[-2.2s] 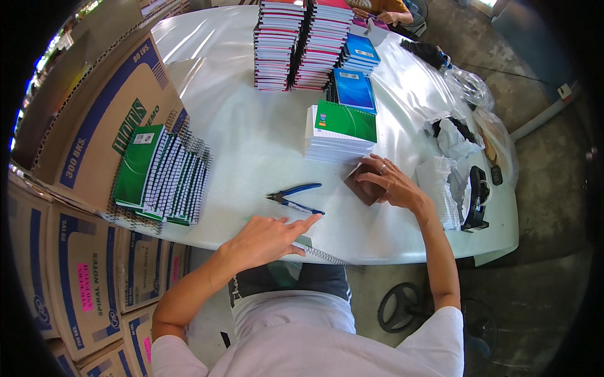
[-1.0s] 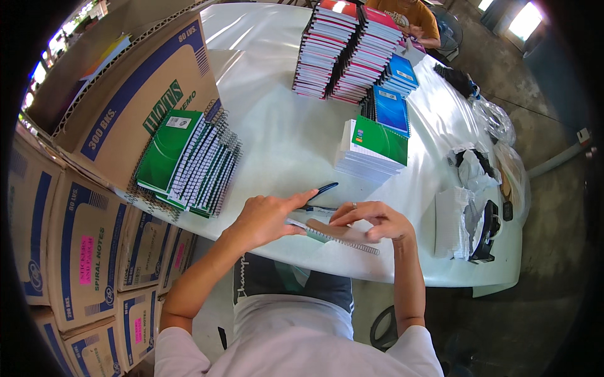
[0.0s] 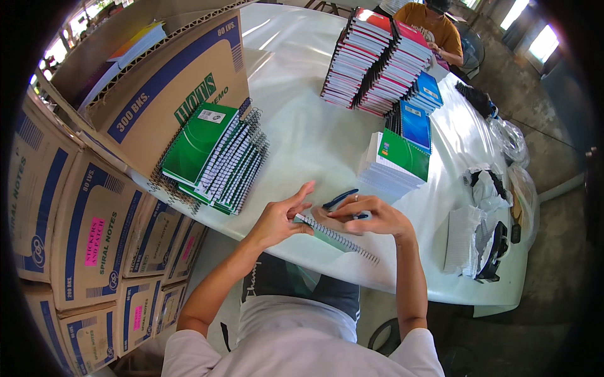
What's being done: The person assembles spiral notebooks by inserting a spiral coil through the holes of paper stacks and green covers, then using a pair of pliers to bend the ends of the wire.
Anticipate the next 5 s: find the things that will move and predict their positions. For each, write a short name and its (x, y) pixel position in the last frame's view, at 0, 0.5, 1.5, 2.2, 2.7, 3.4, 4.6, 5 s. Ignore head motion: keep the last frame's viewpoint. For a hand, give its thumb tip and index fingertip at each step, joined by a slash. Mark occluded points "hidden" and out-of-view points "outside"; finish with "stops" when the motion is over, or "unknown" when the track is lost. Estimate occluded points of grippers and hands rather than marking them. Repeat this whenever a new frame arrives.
brown leather pad: (330, 220) (405, 222) stops
blue-handled pliers: (338, 205) (338, 205) (320, 231) (378, 202) stops
green-covered notebook: (323, 235) (309, 201) (308, 191) (207, 128) (201, 135) stops
spiral wire coil: (338, 238) (319, 194) (320, 191) (272, 161) (225, 133) stops
left hand: (309, 234)/(310, 182) (298, 213)/(306, 187) (300, 215)/(308, 181) (222, 190)/(217, 120) (300, 218)/(320, 190) unknown
right hand: (346, 233)/(333, 220) (390, 232)/(394, 212) (324, 244)/(320, 226) (368, 201)/(363, 181) (389, 169)/(378, 149) (390, 171)/(381, 151) (395, 166)/(382, 149) (404, 156)/(389, 128)

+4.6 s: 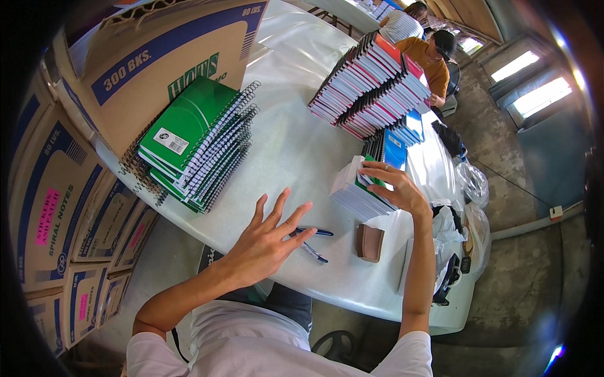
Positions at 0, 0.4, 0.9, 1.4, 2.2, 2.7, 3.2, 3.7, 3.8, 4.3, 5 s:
brown leather pad: (369, 242) (369, 242) (369, 242) (369, 242) (369, 242) (369, 242) (369, 242) (369, 242) (369, 242) (354, 259) (326, 263)
green-covered notebook: (370, 176) (370, 174) (335, 215) (308, 255) (324, 256) (320, 256) (320, 251) (321, 249) (316, 253) (316, 264) (303, 258)
spiral wire coil: hidden hidden hidden hidden hidden (447, 253) (345, 260) (346, 263) (342, 270) (340, 280) (335, 277)
left hand: (292, 246)/(310, 233) (309, 247)/(325, 220) (310, 197)/(323, 205) (282, 251)/(296, 221) (310, 259)/(330, 241) (309, 260)/(326, 239) (312, 256)/(325, 233) (313, 256)/(328, 233) (315, 262)/(333, 240) (304, 270)/(332, 238) (295, 263)/(326, 226)
right hand: (369, 190)/(361, 172) (380, 182)/(372, 153) (314, 251)/(330, 241) (311, 267)/(330, 238) (425, 260)/(429, 262) (446, 258)/(449, 250) (337, 264)/(339, 254) (336, 264)/(335, 255) (332, 269)/(332, 258) (378, 276)/(364, 259) (358, 275)/(329, 259)

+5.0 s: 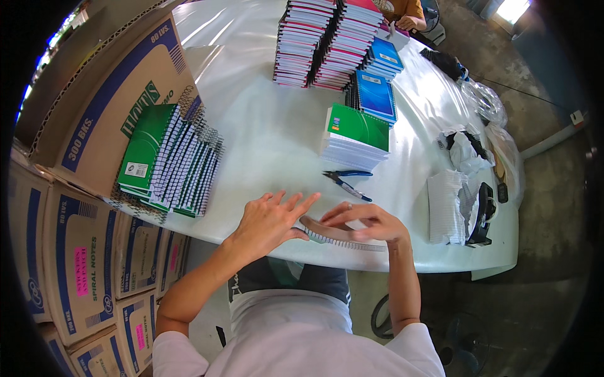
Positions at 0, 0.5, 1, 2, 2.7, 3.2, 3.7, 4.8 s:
brown leather pad: (330, 230) (314, 216) (317, 214) (395, 200) stops
blue-handled pliers: (343, 179) (343, 179) (343, 179) (343, 178) (297, 225) (306, 202) (324, 198) (324, 198)
green-covered notebook: (297, 232) (297, 229) (297, 226) (282, 181) (280, 183) (154, 132) (145, 116) (148, 150)
spiral wire coil: (342, 242) (330, 241) (316, 228) (291, 179) (293, 184) (178, 133) hidden (172, 155)
left hand: (301, 238)/(318, 191) (293, 233)/(287, 169) (292, 230)/(273, 169) (277, 208)/(273, 174) (272, 207)/(280, 174) (167, 170)/(155, 111) (99, 155)/(99, 124) (171, 219)/(174, 201)
right hand: (361, 235)/(332, 225) (339, 229)/(320, 217) (330, 225)/(311, 213) (344, 191)/(341, 174) (302, 233)/(293, 220) (288, 190)/(287, 158) (187, 129)/(158, 119) (347, 144)/(333, 127)

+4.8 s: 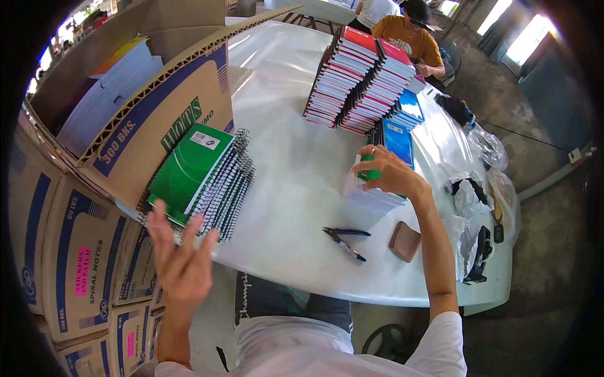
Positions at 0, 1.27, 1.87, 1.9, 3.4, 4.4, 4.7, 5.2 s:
green-covered notebook: (372, 170) (383, 162) (326, 258) (326, 258) (339, 261) (342, 257) stops
spiral wire coil: hidden hidden hidden hidden (455, 232) (361, 260) (354, 260) (359, 260)
left hand: (205, 242)/(215, 227) (322, 196)/(333, 190) (307, 257)/(304, 218) (306, 259)/(300, 218) (332, 264)/(344, 242) (335, 261)/(345, 237) stops
right hand: (368, 188)/(358, 171) (373, 189)/(373, 160) (333, 261)/(345, 246) (330, 261)/(342, 248) (453, 236)/(453, 233) (360, 266)/(357, 256) stops

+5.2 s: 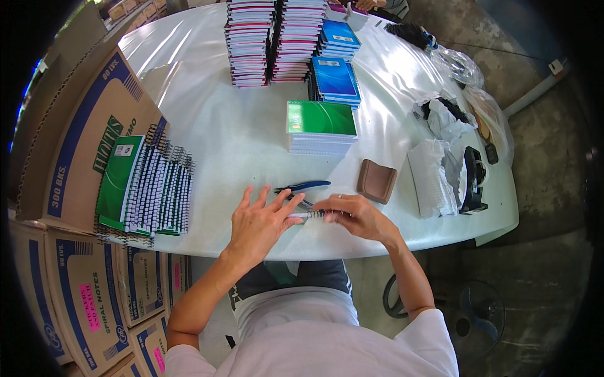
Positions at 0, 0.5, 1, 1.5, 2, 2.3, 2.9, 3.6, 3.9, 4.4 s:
brown leather pad: (377, 181) (377, 181) (312, 218) (312, 221) (284, 209) (285, 208) (265, 205) (367, 165) stops
blue-handled pliers: (298, 192) (298, 192) (298, 192) (298, 192) (298, 192) (298, 192) (298, 193) (297, 193) (274, 222) (297, 193)
green-covered notebook: (292, 216) (286, 229) (286, 231) (279, 226) (278, 223) (276, 223) (273, 222) (247, 186) (252, 186) (164, 163)
spiral wire coil: (326, 214) (324, 230) (333, 236) (324, 233) (310, 225) (304, 221) (288, 222) (263, 187) (266, 184) (179, 164)
left hand: (297, 223)/(300, 193) (292, 237)/(299, 210) (289, 237)/(293, 195) (283, 234)/(284, 186) (275, 229)/(248, 170) (273, 227)/(240, 175) (268, 224)/(234, 176) (259, 214)/(246, 184) (262, 210)/(249, 180) (186, 207)/(156, 159)
right hand: (330, 219)/(319, 211) (331, 232)/(327, 220) (343, 231)/(321, 220) (337, 223)/(312, 214) (306, 219)/(293, 208) (302, 213)/(289, 206) (278, 213)/(273, 202) (302, 211)/(291, 190) (285, 233)/(271, 215) (302, 198)/(294, 189)

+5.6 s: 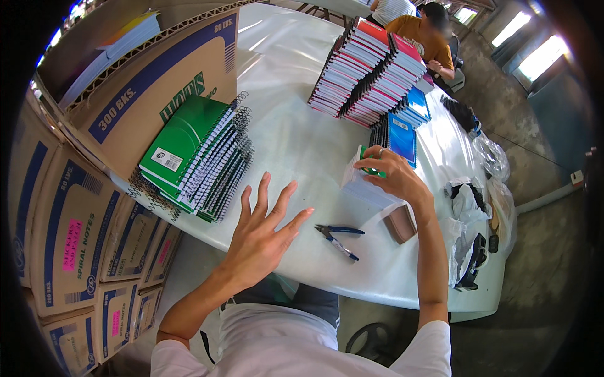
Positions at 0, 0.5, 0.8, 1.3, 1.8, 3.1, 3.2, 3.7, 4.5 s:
brown leather pad: (399, 224) (399, 224) (399, 224) (399, 224) (399, 224) (399, 224) (399, 224) (399, 224) (361, 257)
green-covered notebook: (375, 165) (374, 165) (379, 152) (324, 245) (322, 252) (334, 244) (334, 244) (325, 265) (327, 251)
spiral wire coil: hidden hidden hidden hidden hidden (353, 251) (350, 250) (350, 281) (364, 268)
left hand: (290, 235)/(310, 211) (295, 240)/(315, 221) (330, 205)/(331, 186) (308, 253)/(321, 224) (323, 258)/(338, 233) (331, 250)/(344, 225) (331, 250)/(343, 225) (327, 280)/(342, 256) (323, 264)/(346, 217)
right hand: (367, 182)/(359, 167) (369, 179)/(359, 166) (383, 173)/(379, 147) (334, 255)/(347, 238) (446, 234)/(446, 229) (357, 255)/(354, 246) (354, 258)/(350, 250) (404, 242)/(399, 219) (378, 261)/(358, 251)

